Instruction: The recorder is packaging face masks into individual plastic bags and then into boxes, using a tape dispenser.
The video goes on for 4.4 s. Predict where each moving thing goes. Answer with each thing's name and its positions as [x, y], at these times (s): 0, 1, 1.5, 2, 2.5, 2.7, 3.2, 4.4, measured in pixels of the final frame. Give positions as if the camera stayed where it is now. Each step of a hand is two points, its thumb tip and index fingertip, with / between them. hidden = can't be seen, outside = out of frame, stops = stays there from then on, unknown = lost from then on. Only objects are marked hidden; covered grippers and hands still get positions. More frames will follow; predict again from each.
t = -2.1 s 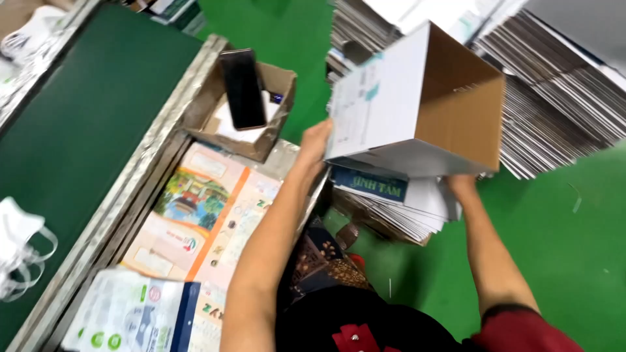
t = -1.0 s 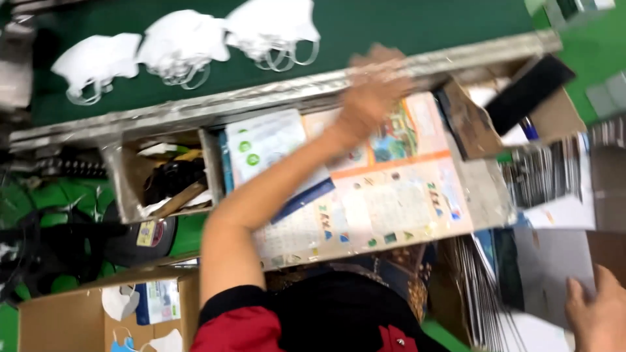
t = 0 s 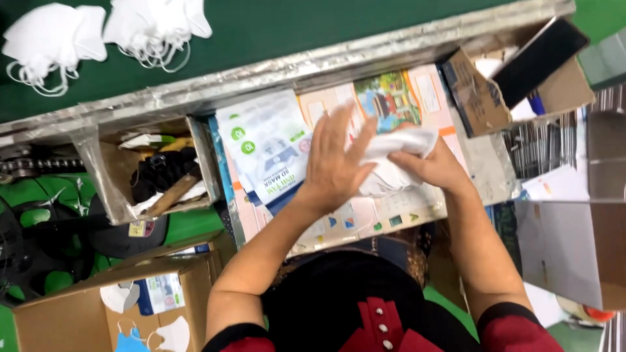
stack of white masks: [396, 161] [397, 209] [404, 163] [389, 188] [394, 179] [390, 161] [402, 159] hidden
stack of white masks: [156, 22] [156, 22] [156, 22] [156, 22] [156, 22] [156, 22] [156, 22] outside
printed plastic mask bag: [266, 147] [266, 147] [277, 142] [368, 130] [375, 137] [397, 134] [417, 154] [442, 129]
left hand: [379, 155]/[372, 120] [374, 202]/[378, 187] [293, 198]/[294, 196] [362, 187]/[358, 191] [377, 187]/[379, 168] [389, 182]/[387, 172] [404, 195]/[408, 179] outside
right hand: [393, 155]/[390, 132] [390, 199]/[375, 158] [407, 166]/[405, 151] [394, 162]/[399, 148] [409, 175]/[413, 164] [399, 180]/[395, 167] [402, 212]/[395, 193] [534, 131]/[576, 108]

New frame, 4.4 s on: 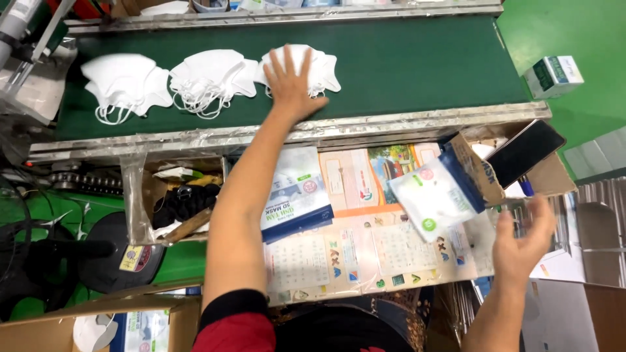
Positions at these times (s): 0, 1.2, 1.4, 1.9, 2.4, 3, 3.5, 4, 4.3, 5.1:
stack of white masks: [300, 70] [404, 237] [389, 239] [391, 243] [402, 248] [393, 257] [394, 263] [383, 221] [389, 228] hidden
printed plastic mask bag: [295, 193] [295, 193] [295, 193] [295, 193] [291, 210] [375, 204] [364, 214] [387, 211] [394, 210] [394, 274]
left hand: [324, 102]/[308, 50] [376, 248]/[380, 221] [372, 251]/[370, 227] [373, 250]/[373, 241] [288, 255]/[288, 249] [371, 252]/[367, 258] [359, 265]/[364, 261] [382, 244]/[376, 226] [393, 261]/[396, 249] [375, 268]/[376, 265]
right hand: [509, 216]/[539, 200] [389, 256]/[413, 216] [380, 263]/[384, 229] [386, 254]/[389, 221] [429, 235]/[423, 220] [405, 236]/[410, 228] [400, 238]/[408, 229] [389, 256]/[390, 244] [395, 265]/[387, 238] [436, 278]/[434, 278]

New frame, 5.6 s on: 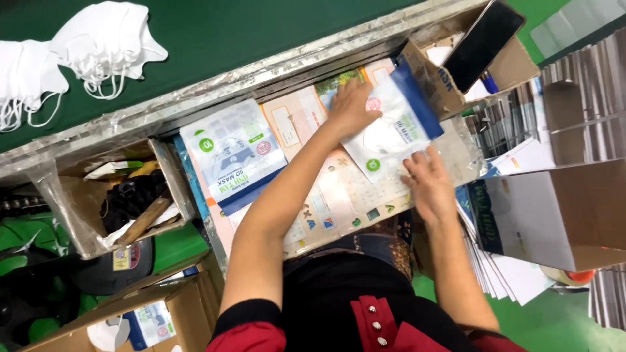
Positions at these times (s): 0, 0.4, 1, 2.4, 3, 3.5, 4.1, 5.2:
stack of white masks: [108, 42] [108, 42] [102, 2] [322, 191] [348, 196] [318, 208] [352, 192] [331, 143]
printed plastic mask bag: [391, 119] [376, 112] stops
printed plastic mask bag: [233, 154] [233, 154] [233, 154] [233, 154] [244, 154] [247, 150] [323, 128] [337, 120]
left hand: [382, 114]/[373, 93] [336, 97]/[325, 63] [113, 38]/[103, 18] [316, 198]/[315, 185] [257, 204]/[260, 176] [271, 193]/[268, 196] [314, 199]/[302, 199] [362, 193]/[365, 180]
right hand: [422, 162]/[424, 141] [411, 129]/[421, 113] [366, 154]/[364, 132] [329, 203]/[324, 168] [356, 175]/[349, 161] [325, 185]/[323, 165] [351, 155]/[355, 138] [356, 167]/[348, 143]

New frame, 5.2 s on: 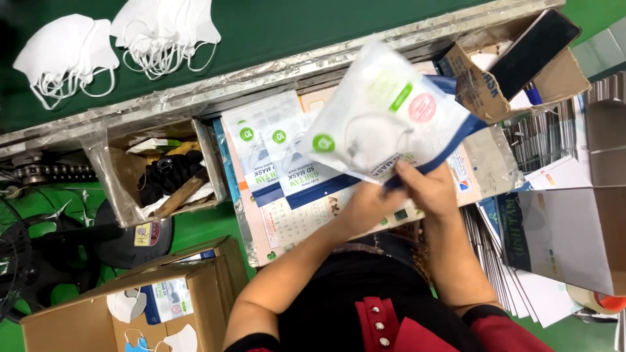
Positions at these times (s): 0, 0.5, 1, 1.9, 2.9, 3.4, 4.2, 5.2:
stack of white masks: [66, 54] [66, 54] [66, 54] [66, 54] [66, 54] [146, 6] [391, 155] [351, 184]
printed plastic mask bag: [389, 117] [399, 192] [397, 181] [411, 113] stops
printed plastic mask bag: [301, 161] [301, 161] [301, 161] [269, 143] [268, 139] [276, 146] stops
left hand: [404, 193]/[406, 181] [368, 190]/[366, 185] [374, 174]/[374, 170] [321, 169]/[295, 141] [324, 157]/[299, 129] [179, 31]/outside [388, 189]/[380, 154] [347, 196]/[340, 177]
right hand: [402, 166]/[395, 142] [438, 176]/[460, 149] [416, 189]/[426, 160] [339, 178]/[336, 167] [347, 170]/[344, 162] [344, 177]/[340, 168] [402, 156]/[404, 131] [354, 193]/[352, 173]

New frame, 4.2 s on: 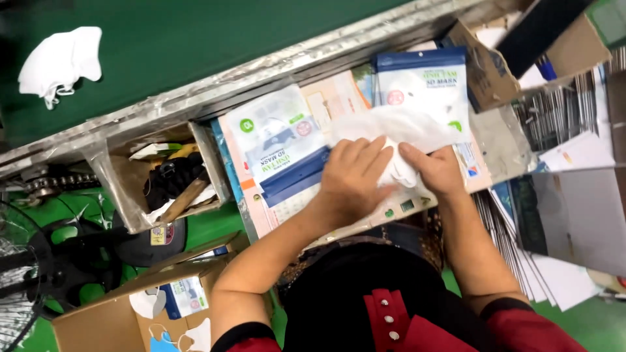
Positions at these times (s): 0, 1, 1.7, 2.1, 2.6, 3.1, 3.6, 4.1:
stack of white masks: [396, 145] [350, 175] [364, 186] [353, 187] [379, 189] [366, 151] [366, 150] hidden
printed plastic mask bag: [279, 142] [279, 142] [277, 131] [342, 135] [386, 108] [373, 120] [388, 120] [372, 192]
left hand: [394, 180]/[384, 143] [353, 188]/[345, 168] [281, 169]/[283, 166] [326, 169]/[320, 179] [365, 200]/[352, 197] [378, 175]/[369, 158] [386, 180]/[388, 174] [354, 201]/[348, 195]
right hand: [409, 145]/[411, 119] [360, 185]/[357, 164] [391, 155]/[389, 137] [372, 163]/[370, 156] [418, 144]/[425, 124] [382, 170]/[381, 157] [391, 201]/[378, 171] [391, 201]/[390, 188]

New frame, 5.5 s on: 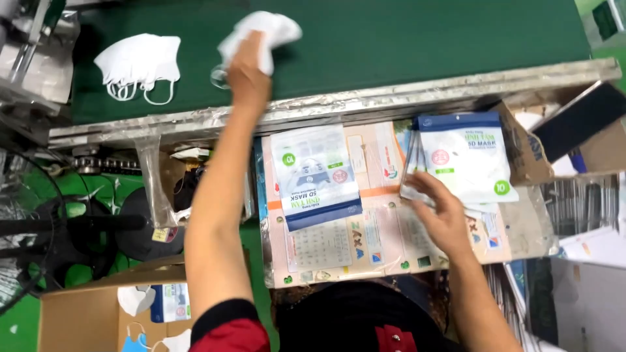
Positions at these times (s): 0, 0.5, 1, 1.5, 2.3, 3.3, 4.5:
stack of white masks: [258, 41] [399, 239] [401, 248] [391, 245] [420, 249] [427, 268] [384, 231]
printed plastic mask bag: [315, 176] [315, 176] [315, 176] [315, 176] [319, 192] [394, 213] [379, 211]
left hand: [259, 50]/[261, 31] [399, 263]/[392, 238] [394, 259]/[387, 238] [386, 251]/[377, 226] [322, 234]/[322, 237] [379, 264]/[367, 252] [404, 273]/[412, 279]
right hand: [411, 201]/[416, 171] [404, 251]/[399, 225] [401, 263]/[415, 228] [399, 252]/[397, 233] [429, 232]/[430, 212] [425, 227]/[433, 212] [397, 242]/[391, 236]

